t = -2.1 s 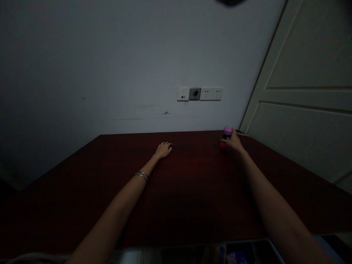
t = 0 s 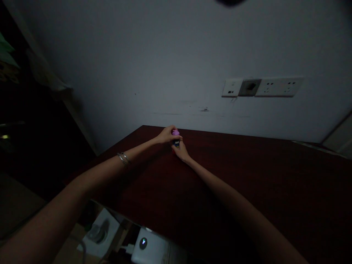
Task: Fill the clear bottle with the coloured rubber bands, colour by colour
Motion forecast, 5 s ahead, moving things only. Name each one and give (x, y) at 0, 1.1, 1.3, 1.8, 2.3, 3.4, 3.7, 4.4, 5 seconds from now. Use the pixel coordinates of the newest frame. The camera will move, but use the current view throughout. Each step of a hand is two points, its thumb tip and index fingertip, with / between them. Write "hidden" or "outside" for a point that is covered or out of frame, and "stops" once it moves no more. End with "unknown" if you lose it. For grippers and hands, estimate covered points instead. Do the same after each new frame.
purple bottle lid: (176, 133) (177, 132) (177, 133) (176, 132) (176, 133) (176, 132) (176, 133) (175, 131) (165, 137)
left hand: (180, 138)/(178, 133) (178, 136)/(184, 129) (175, 132)/(180, 128) (172, 138)/(182, 127) (170, 135)/(179, 125) (176, 137)/(180, 133) (174, 139)/(179, 135) (174, 136)/(176, 134) (166, 141)/(165, 139)

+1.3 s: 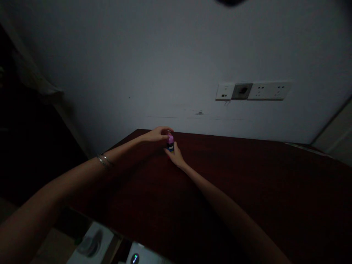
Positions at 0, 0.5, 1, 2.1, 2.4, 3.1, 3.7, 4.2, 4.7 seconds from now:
purple bottle lid: (171, 139) (169, 138) (170, 139) (169, 138) (169, 139) (169, 137) (159, 142) (163, 145) (163, 145)
left hand: (169, 138)/(174, 132) (167, 143)/(176, 132) (164, 141)/(174, 130) (171, 142)/(175, 138) (168, 145)/(174, 140) (168, 141)/(170, 139) (161, 146)/(160, 144) (163, 149)/(163, 145) (163, 125)/(164, 126)

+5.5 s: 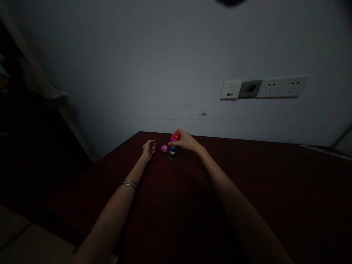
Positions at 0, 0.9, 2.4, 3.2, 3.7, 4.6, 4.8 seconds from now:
clear bottle of coloured rubber bands: (174, 146) (173, 144) (166, 139) (168, 139) (167, 140) (167, 138) (172, 139)
bunch of black rubber bands: (173, 155) (171, 152) (170, 144) (171, 145) (171, 144) (172, 143) (174, 143)
left hand: (152, 141)/(155, 141) (171, 149)/(174, 144) (167, 137)/(169, 138) (168, 137)/(171, 139) (167, 137)/(169, 138) (168, 137)/(170, 137) (172, 138)/(174, 139)
right hand: (171, 144)/(174, 135) (169, 141)/(171, 129) (173, 157)/(172, 148) (172, 159)/(170, 148) (173, 156)/(173, 143) (175, 156)/(172, 143) (174, 158)/(175, 141)

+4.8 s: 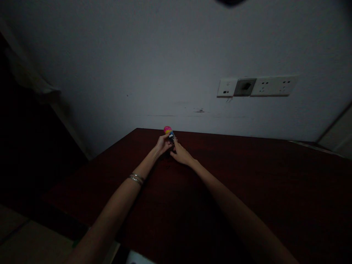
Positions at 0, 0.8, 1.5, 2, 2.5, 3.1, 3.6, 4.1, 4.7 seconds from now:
bunch of black rubber bands: (172, 139) (172, 139) (172, 143) (168, 150) (170, 152) stops
right hand: (172, 153)/(173, 137) (172, 152)/(173, 137) (173, 147)/(172, 145) (171, 151)/(173, 151) (173, 150)/(173, 152) (174, 153)/(172, 155) (172, 152)/(175, 158) (174, 154)/(172, 155) (174, 154)/(171, 156)

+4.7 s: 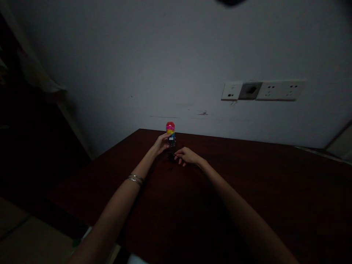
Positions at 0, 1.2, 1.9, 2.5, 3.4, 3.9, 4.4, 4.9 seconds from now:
clear bottle of coloured rubber bands: (171, 135) (172, 136) (177, 137) (184, 134) stops
left hand: (171, 135)/(173, 135) (171, 135)/(174, 137) (180, 138)/(181, 137) (173, 144)/(174, 147) (176, 148)/(174, 148) (173, 146)/(172, 148) (172, 146)/(172, 149) (174, 150)/(175, 146)
right hand: (176, 156)/(173, 158) (175, 156)/(174, 154) (176, 144)/(177, 138) (181, 138)/(183, 138) (178, 141)/(178, 139) stops

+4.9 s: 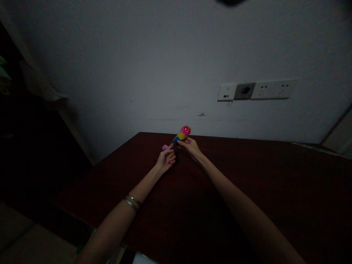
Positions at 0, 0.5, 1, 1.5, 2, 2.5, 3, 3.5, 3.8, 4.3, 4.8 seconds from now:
bunch of blue rubber bands: (177, 141) (176, 142) (177, 143) (175, 143) (178, 143) (175, 146) (175, 148) (175, 153) (175, 156) (172, 157) (170, 159)

